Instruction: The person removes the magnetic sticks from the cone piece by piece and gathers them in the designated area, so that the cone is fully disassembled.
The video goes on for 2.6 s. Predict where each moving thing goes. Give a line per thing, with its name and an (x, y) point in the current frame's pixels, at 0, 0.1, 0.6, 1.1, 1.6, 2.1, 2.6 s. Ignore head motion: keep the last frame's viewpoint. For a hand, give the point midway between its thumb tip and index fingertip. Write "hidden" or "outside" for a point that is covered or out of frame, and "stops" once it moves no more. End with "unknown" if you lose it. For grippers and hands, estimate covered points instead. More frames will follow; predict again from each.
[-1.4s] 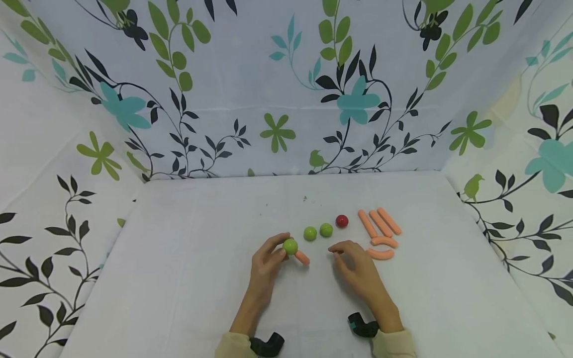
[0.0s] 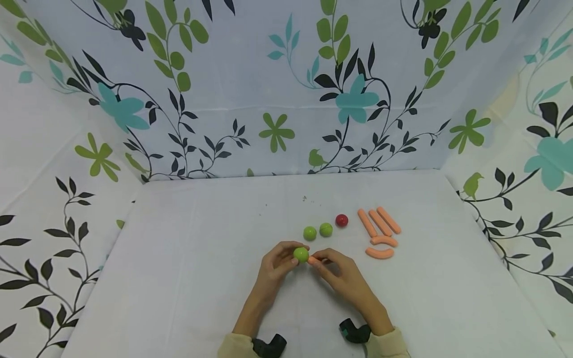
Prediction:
green magnetic ball: (301, 255) (301, 255) (301, 255) (294, 253) (292, 253) (290, 250) (294, 246)
peach magnetic stick: (315, 262) (315, 262) (316, 264) (319, 265) (324, 265) (340, 268) (369, 276)
right hand: (306, 262) (307, 262) (308, 265) (308, 266) (312, 264) (327, 266) (354, 276)

